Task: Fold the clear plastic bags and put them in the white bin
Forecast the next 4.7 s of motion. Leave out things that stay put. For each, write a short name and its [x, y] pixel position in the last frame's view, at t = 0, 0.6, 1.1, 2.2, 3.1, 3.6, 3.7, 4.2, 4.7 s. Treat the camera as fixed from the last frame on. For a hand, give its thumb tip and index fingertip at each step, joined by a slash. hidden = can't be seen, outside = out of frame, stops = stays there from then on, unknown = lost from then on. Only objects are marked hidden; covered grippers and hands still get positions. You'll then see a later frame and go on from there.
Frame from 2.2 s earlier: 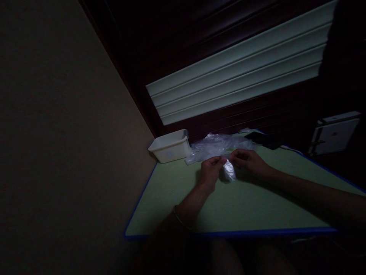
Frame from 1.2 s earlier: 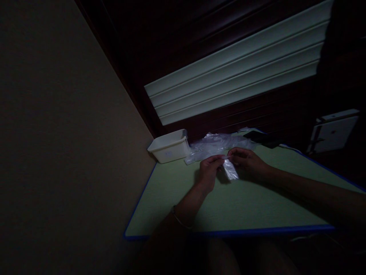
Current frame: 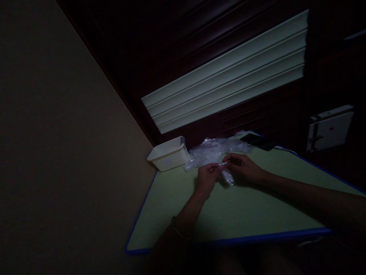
left hand: [224, 166]/[222, 165] [225, 166]/[225, 166] [220, 163]/[223, 164] [226, 165]/[225, 169] [231, 170]/[233, 173] [229, 170]/[231, 171] [228, 170]/[231, 171] [225, 170]/[229, 170] [219, 167]/[224, 169]
right hand: [224, 165]/[225, 163] [225, 164]/[226, 166] [227, 157]/[230, 163] [225, 164]/[227, 165] [225, 164]/[227, 166] [229, 168]/[227, 169] [229, 169]/[227, 169] [230, 172]/[225, 171] [232, 173]/[225, 172]

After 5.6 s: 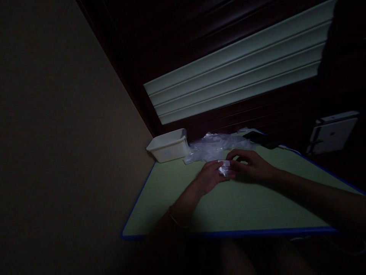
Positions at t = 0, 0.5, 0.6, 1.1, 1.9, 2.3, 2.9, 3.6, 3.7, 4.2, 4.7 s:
small clear plastic bag: [224, 168] [224, 162] [225, 161] [224, 161] [224, 157] [225, 160] [226, 161] stops
left hand: [224, 163]/[228, 162] [222, 157]/[228, 154] [222, 156]/[228, 154] [223, 156]/[228, 151] [226, 157]/[229, 160] [225, 157]/[228, 161] [226, 157]/[229, 163] [226, 158]/[230, 161] [225, 158]/[229, 161] [228, 161]/[229, 160] [230, 163]/[232, 161]
right hand: [231, 163]/[227, 162] [232, 153]/[230, 157] [232, 151]/[229, 157] [229, 156]/[225, 159] [229, 157]/[231, 160] [229, 162]/[229, 162] [229, 164]/[230, 165] [229, 163]/[229, 167] [229, 163]/[229, 169] [229, 166]/[232, 171] [230, 167]/[228, 170]

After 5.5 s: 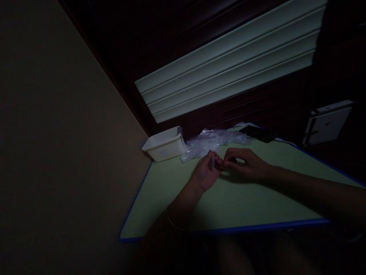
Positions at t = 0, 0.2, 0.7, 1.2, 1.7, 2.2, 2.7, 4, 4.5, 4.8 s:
small clear plastic bag: [212, 162] [213, 161] [218, 160] [222, 160] [221, 158] [220, 160] [221, 160] [221, 156] stops
left hand: [212, 150]/[216, 156] [212, 150]/[216, 155] [215, 151]/[219, 151] [221, 156]/[222, 156] [230, 162]/[228, 159] [226, 162]/[227, 160] [227, 166]/[226, 159] [225, 157]/[221, 159] [225, 158]/[222, 155] [222, 156]/[221, 155]
right hand: [225, 165]/[225, 167] [225, 164]/[225, 167] [223, 158]/[223, 163] [224, 155]/[223, 157] [225, 156]/[224, 156] [228, 160]/[223, 160] [231, 161]/[224, 160] [223, 157]/[222, 157] [224, 155]/[225, 158] [223, 155]/[224, 159]

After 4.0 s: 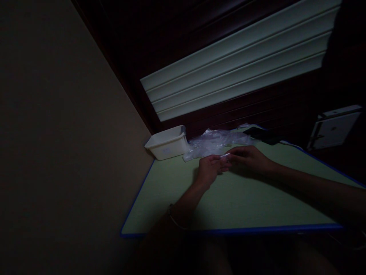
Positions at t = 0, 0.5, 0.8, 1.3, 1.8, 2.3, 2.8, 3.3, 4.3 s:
left hand: [229, 158]/[225, 159] [229, 159]/[226, 156] [226, 156]/[224, 156] [224, 155]/[219, 156] [223, 154]/[214, 153] [224, 155]/[223, 155] [223, 155]/[222, 156] [226, 155]/[225, 158] [226, 156]/[226, 156]

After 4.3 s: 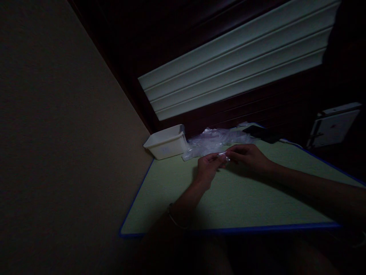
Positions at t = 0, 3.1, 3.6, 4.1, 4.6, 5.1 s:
right hand: [226, 154]/[226, 157] [226, 158]/[231, 169] stops

